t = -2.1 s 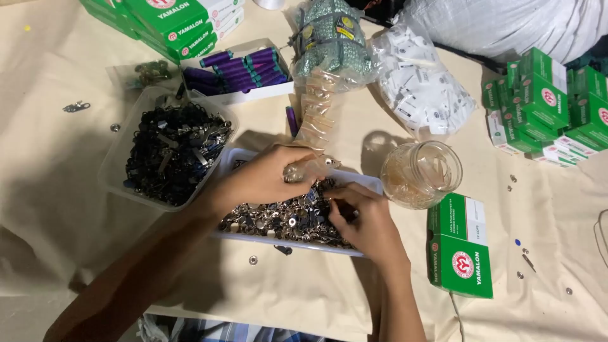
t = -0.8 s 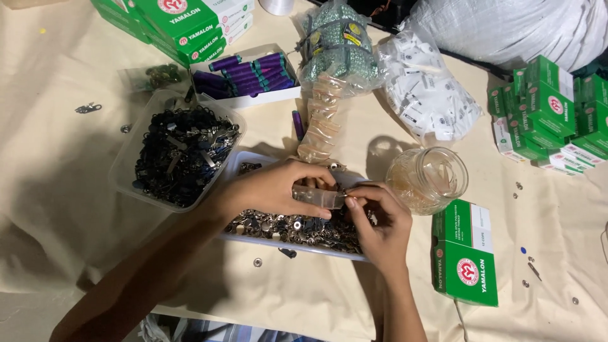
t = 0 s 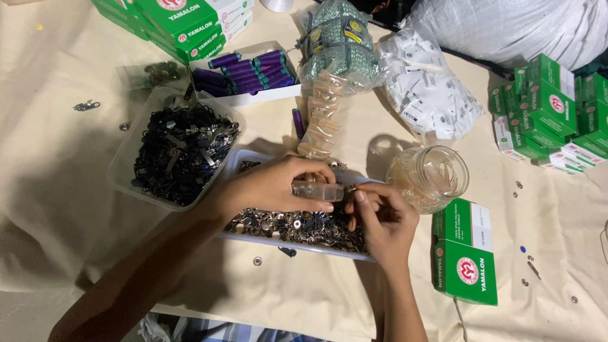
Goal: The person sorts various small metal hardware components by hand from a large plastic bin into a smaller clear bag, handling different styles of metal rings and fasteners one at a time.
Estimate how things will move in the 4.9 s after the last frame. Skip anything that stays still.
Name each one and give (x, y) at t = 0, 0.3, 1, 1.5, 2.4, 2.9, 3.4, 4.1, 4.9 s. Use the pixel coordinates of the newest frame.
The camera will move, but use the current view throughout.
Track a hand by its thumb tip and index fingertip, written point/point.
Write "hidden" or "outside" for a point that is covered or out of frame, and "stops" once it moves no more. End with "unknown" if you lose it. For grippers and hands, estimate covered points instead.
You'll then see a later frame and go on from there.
small clear zip bag: (318, 191) (317, 198) (297, 147) (296, 143) (315, 172) (314, 165) (316, 163) (321, 168) (325, 166)
left hand: (330, 211)/(335, 188) (330, 220)/(335, 195) (297, 130)/(315, 160) (296, 134)/(320, 127) (324, 182)/(336, 165) (327, 172)/(342, 160) (324, 165)/(339, 156) (334, 169)/(335, 168) (323, 167)/(334, 167)
right hand: (358, 193)/(357, 186) (339, 201)/(339, 197) (297, 211)/(291, 199) (304, 212)/(301, 211) (329, 205)/(326, 186) (324, 203)/(325, 192) (313, 208)/(308, 193) (315, 210)/(308, 202) (348, 191)/(349, 179)

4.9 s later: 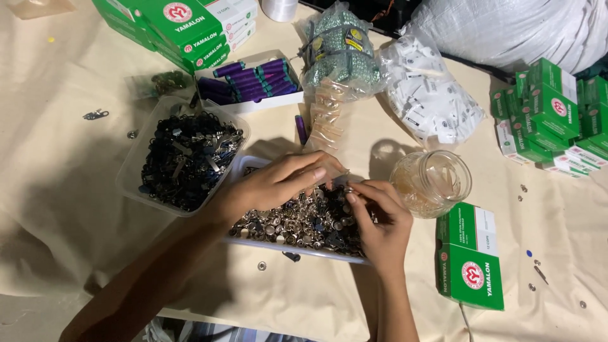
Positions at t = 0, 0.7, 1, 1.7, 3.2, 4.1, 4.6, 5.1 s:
small clear zip bag: (326, 169) (320, 190) (323, 179) (327, 179) (317, 177) (311, 152) (311, 159) (314, 166)
left hand: (323, 171)/(334, 171) (337, 212)/(350, 177) (333, 191)/(345, 165) (320, 169)/(339, 167) (332, 202)/(342, 160) (316, 152)/(324, 130) (333, 173)/(336, 134) (330, 183)/(335, 152)
right hand: (348, 193)/(349, 182) (353, 193)/(348, 182) (359, 192)/(351, 182) (356, 181)/(337, 187) (367, 189)/(369, 182) (278, 231)/(275, 218) (327, 197)/(330, 194) (356, 173)/(354, 171)

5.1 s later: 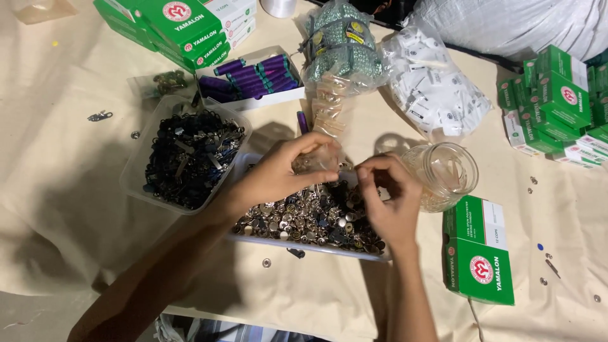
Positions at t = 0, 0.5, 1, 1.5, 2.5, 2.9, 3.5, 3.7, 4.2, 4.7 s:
small clear zip bag: (317, 161) (318, 160) (324, 175) (322, 177) (300, 138) (291, 131) (296, 135) (296, 134) (299, 136) (302, 136)
left hand: (333, 177)/(338, 146) (333, 176)/(338, 147) (340, 197)/(342, 169) (339, 199)/(338, 174) (313, 149)/(315, 133) (303, 133)/(305, 122) (307, 141)/(307, 126) (307, 141)/(309, 125) (307, 143)/(310, 126) (310, 144)/(313, 129)
right hand: (359, 166)/(357, 165) (342, 190)/(339, 188) (353, 178)/(353, 176) (357, 176)/(348, 170) (288, 223)/(277, 210) (259, 230)/(251, 213) (297, 211)/(283, 202) (293, 214)/(280, 201) (292, 210)/(281, 196) (295, 208)/(285, 198)

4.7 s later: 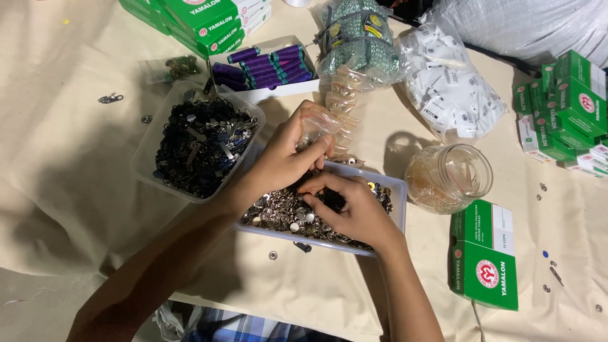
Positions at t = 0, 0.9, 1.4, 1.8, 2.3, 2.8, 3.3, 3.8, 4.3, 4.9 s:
small clear zip bag: (318, 128) (315, 128) (315, 127) (317, 127) (319, 141) (321, 143) (332, 158) (331, 157) (313, 126) (313, 123)
small silver snap fastener: hidden hidden hidden (330, 167) (344, 158) (354, 160) (356, 160) (365, 161) hidden hidden
left hand: (326, 138)/(330, 122) (324, 137)/(330, 121) (326, 139)/(331, 122) (324, 136)/(323, 118) (337, 155)/(334, 138) (339, 161)/(332, 138) (343, 160)/(354, 165) (348, 165)/(358, 147) (303, 118)/(328, 100) (312, 114)/(328, 99)
right hand: (308, 202)/(298, 191) (309, 204)/(299, 197) (296, 207)/(292, 202) (333, 170)/(332, 166) (339, 159)/(345, 151) (359, 162)/(364, 159) (362, 160)/(376, 154) (370, 162)/(377, 154) (287, 201)/(284, 188) (282, 200)/(277, 187)

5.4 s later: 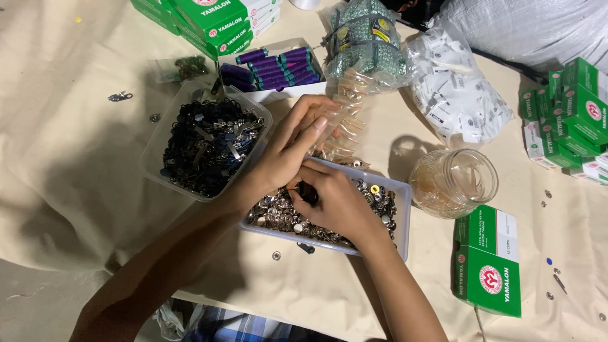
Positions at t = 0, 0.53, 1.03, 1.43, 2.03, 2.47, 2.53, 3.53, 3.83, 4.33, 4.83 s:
small clear zip bag: (323, 127) (323, 127) (329, 133) (339, 157) (343, 166) (320, 251) (319, 254) (325, 299) (326, 307) (324, 299) (316, 299)
small metal snap ring: hidden hidden (340, 172) (371, 162) (368, 169) (344, 247) (343, 255) (358, 310) (357, 317) (356, 302) (346, 302)
left hand: (321, 117)/(335, 102) (316, 114)/(331, 101) (333, 130)/(345, 114) (356, 175)/(364, 142) (362, 195)/(374, 147) (342, 279)/(346, 225) (339, 281)/(342, 230) (348, 323)/(348, 279) (348, 331)/(351, 283) (342, 317)/(350, 280) (337, 303)/(344, 290)
right hand: (293, 197)/(289, 187) (287, 191)/(285, 183) (346, 182)/(335, 158) (382, 163)/(387, 151) (361, 174)/(375, 161) (343, 255)/(347, 242) (340, 263)/(344, 250) (354, 308)/(358, 298) (359, 329)/(360, 312) (355, 313)/(363, 299) (348, 313)/(370, 286)

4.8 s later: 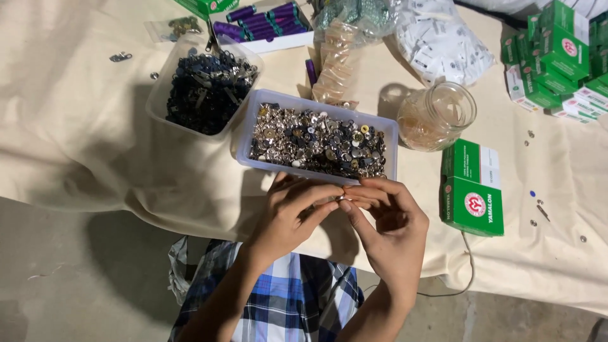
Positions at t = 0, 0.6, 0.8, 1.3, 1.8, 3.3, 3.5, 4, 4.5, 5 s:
small clear zip bag: (316, 201) (328, 201) (330, 196) (328, 183) (323, 185) (298, 150) (283, 133) (283, 132) (301, 145) (303, 141)
rectangular plastic bin of metal snap fasteners: (318, 139) (318, 139) (318, 139) (318, 139) (318, 139) (336, 171) stops
left hand: (335, 205)/(340, 191) (348, 202)/(355, 194) (341, 199)/(347, 189) (339, 193)/(339, 168) (325, 197)/(338, 189) (290, 132)/(311, 130) (261, 112)/(298, 103) (267, 111)/(299, 122) (323, 154)/(322, 145) (319, 151)/(328, 134)
right hand: (344, 206)/(362, 182) (377, 180)/(389, 174) (358, 190)/(355, 185) (351, 182)/(342, 184) (348, 171)/(353, 158) (340, 167)/(334, 161) (304, 163)/(301, 151) (297, 165)/(302, 153) (330, 158)/(336, 151) (317, 161)/(325, 150)

